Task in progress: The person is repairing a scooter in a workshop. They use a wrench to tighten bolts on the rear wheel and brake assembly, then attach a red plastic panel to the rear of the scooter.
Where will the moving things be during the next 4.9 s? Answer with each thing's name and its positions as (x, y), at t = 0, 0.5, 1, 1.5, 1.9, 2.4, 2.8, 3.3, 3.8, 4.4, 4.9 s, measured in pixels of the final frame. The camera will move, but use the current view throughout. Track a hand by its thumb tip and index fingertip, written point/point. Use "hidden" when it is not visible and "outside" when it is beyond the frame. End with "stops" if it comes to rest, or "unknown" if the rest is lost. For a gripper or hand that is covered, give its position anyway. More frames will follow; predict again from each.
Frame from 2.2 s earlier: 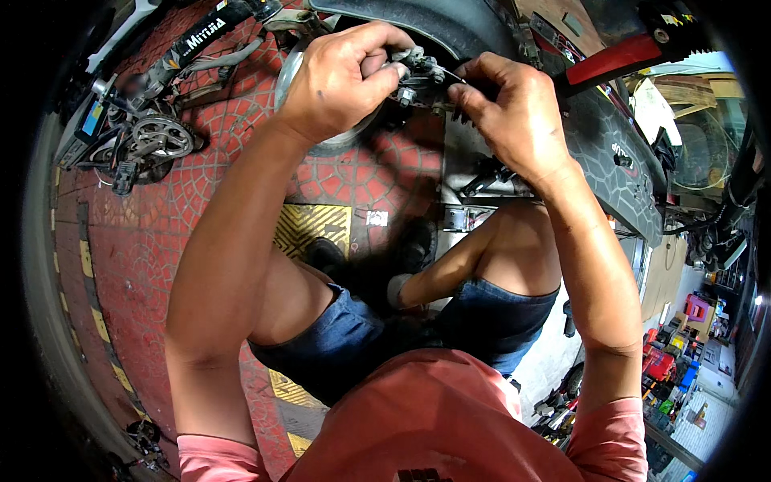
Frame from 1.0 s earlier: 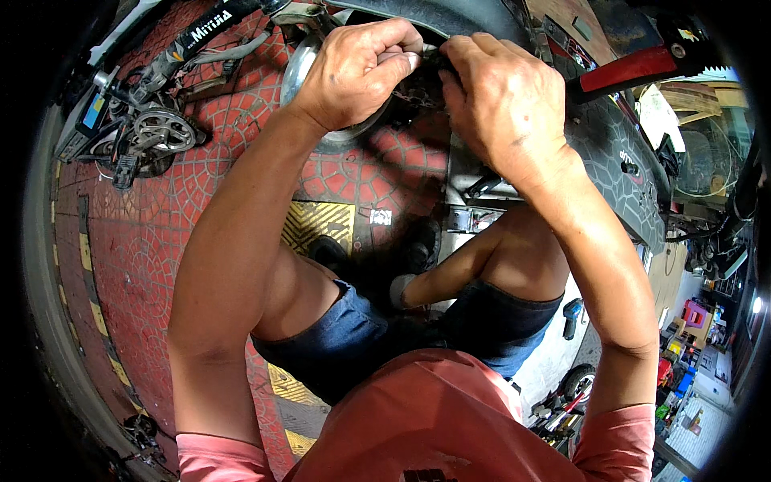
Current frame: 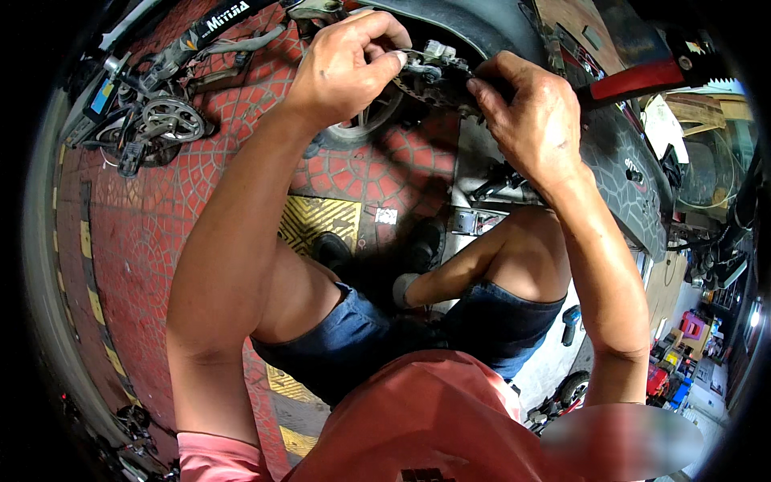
thin steel brake cable: (422, 54) (453, 67) (439, 61) (433, 62) (436, 58) (449, 63) (438, 56) (440, 58) (439, 57) (453, 65) (442, 62)
left hand: (398, 55)/(403, 47) (419, 57)/(422, 44) (399, 54)/(405, 48) (391, 55)/(403, 57) (391, 37)/(401, 27) (414, 55)/(413, 51) (413, 56)/(411, 50) (418, 54)/(416, 44) (419, 53)/(418, 43) (430, 56)/(429, 42) (418, 55)/(418, 46)
right hand: (479, 86)/(491, 78) (476, 82)/(483, 78) (477, 80)/(482, 78) (476, 81)/(483, 78) (477, 81)/(482, 78) (491, 75)/(499, 75) (476, 73)/(480, 63) (470, 70)/(479, 65) (468, 76)/(482, 64) (482, 82)/(495, 77) (476, 77)/(485, 61)

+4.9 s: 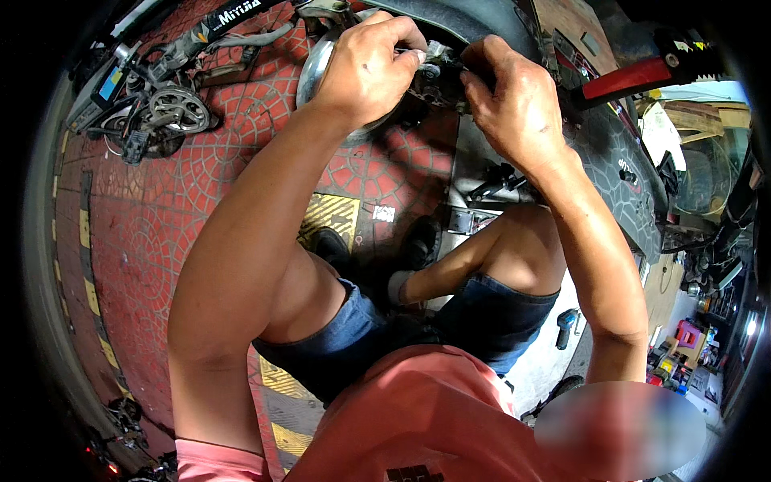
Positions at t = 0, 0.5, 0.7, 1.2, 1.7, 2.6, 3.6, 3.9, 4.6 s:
thin steel brake cable: (441, 61) (432, 55) (427, 54) (424, 54) (422, 53) (405, 57) (424, 53) stops
left hand: (419, 55)/(419, 46) (413, 51)/(411, 43) (404, 53)/(406, 49) (405, 53)/(409, 54) (403, 51)/(405, 51) (383, 46)/(389, 51) (400, 47)/(402, 49) stops
right hand: (473, 76)/(482, 61) (462, 71)/(475, 58) (467, 72)/(477, 59) (465, 70)/(473, 60) (459, 69)/(468, 61) (450, 79)/(452, 65) (459, 71)/(465, 65) (458, 69)/(466, 64) (460, 69)/(466, 57)

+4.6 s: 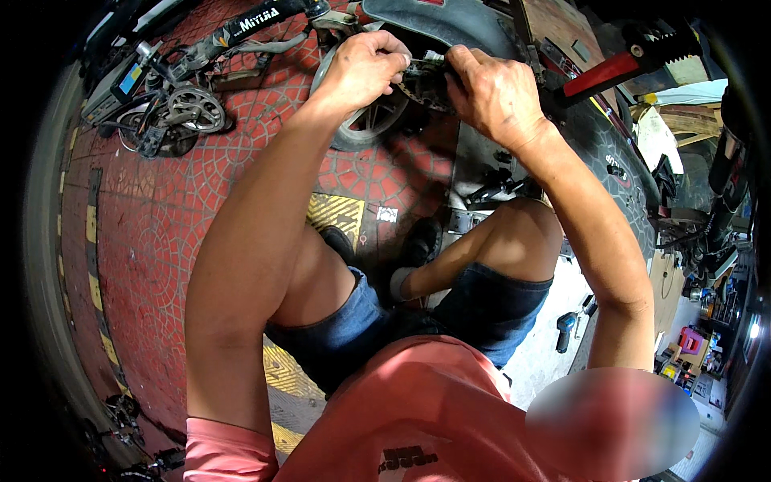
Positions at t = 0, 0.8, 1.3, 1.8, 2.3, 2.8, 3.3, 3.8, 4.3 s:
thin steel brake cable: (423, 61) (422, 60) (422, 62) (423, 62) (423, 61) (461, 76) (460, 76) (460, 78) (447, 75)
left hand: (406, 58)/(408, 59) (405, 59)/(406, 59) (406, 58)/(408, 61) (407, 58)/(407, 61) (406, 60)/(406, 61) (430, 67)/(432, 47) (437, 71)/(442, 60) (441, 71)/(449, 61) (411, 60)/(425, 49)
right hand: (453, 75)/(458, 64) (452, 76)/(457, 65) (452, 77)/(459, 66) (452, 76)/(461, 66) (455, 74)/(459, 67) (483, 96)/(493, 87) (478, 88)/(482, 88) stops

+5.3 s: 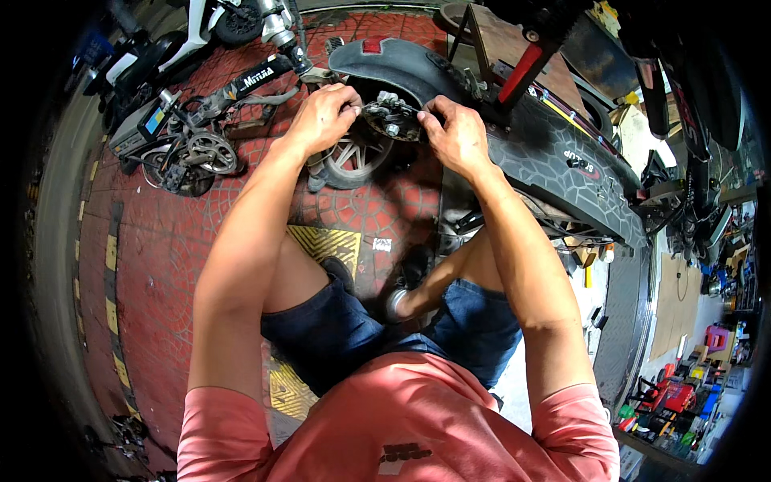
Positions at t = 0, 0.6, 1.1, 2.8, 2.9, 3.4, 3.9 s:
left hand: (355, 110)/(351, 105) (346, 99)/(349, 88) (358, 105)/(359, 98) (315, 100)/(315, 87) (317, 102)/(318, 87) (246, 156)/(237, 144) (225, 427)/(235, 420)
right hand: (424, 115)/(429, 115) (422, 115)/(427, 116) (423, 116)/(428, 118) (516, 314)/(519, 318) (491, 348)/(497, 352) (524, 364)/(523, 365) (583, 327)/(584, 328)

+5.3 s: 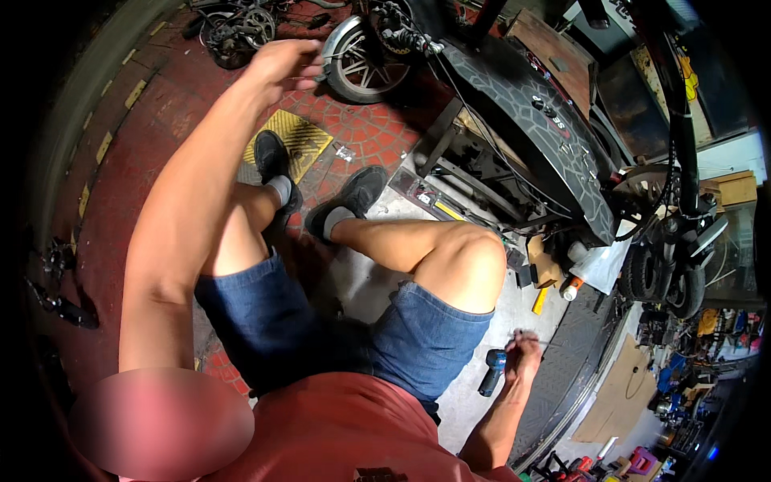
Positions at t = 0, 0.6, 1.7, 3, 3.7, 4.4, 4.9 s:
silver L-shaped hex key: (534, 341) (480, 42) outside (340, 6) outside outside (355, 6)
left hand: (311, 44)/(317, 52) (369, 22)/(374, 25) (385, 21)/(390, 20) (382, 14)/(387, 15) (389, 18)/(396, 17) (386, 18)/(388, 18) (383, 15)/(388, 14)
right hand: (522, 336)/(525, 334) (508, 13)/(509, 41) (346, 1)/(349, 5) (354, 18)/(352, 19) outside (345, 2)/outside (360, 7)/(368, 4)

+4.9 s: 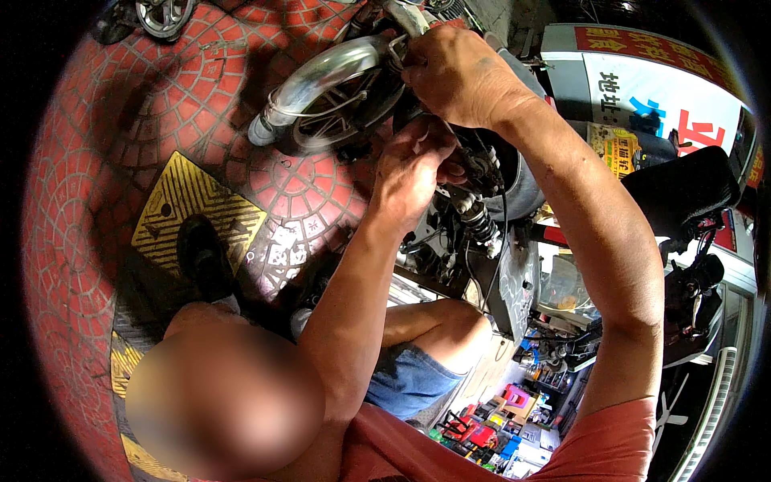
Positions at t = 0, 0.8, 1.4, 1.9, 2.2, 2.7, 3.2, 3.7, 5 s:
silver L-shaped hex key: (424, 99) (410, 84) (406, 87) (409, 82) (408, 82) (413, 76) (474, 90) (546, 124) (549, 169)
left hand: (453, 137)/(454, 130) (459, 132)/(455, 127) (461, 152)/(460, 139) (461, 148)/(460, 139) (463, 146)/(461, 141) (459, 148)/(464, 138) (460, 142)/(464, 127) (472, 156)/(481, 141) (474, 128)/(462, 137)
right hand: (412, 74)/(422, 65) (404, 75)/(414, 65) (401, 87)/(418, 81) (402, 84)/(416, 79) (408, 86)/(418, 75) (419, 77)/(426, 74) (484, 56)/(467, 68) (565, 115)/(542, 112) (514, 170)/(517, 156)

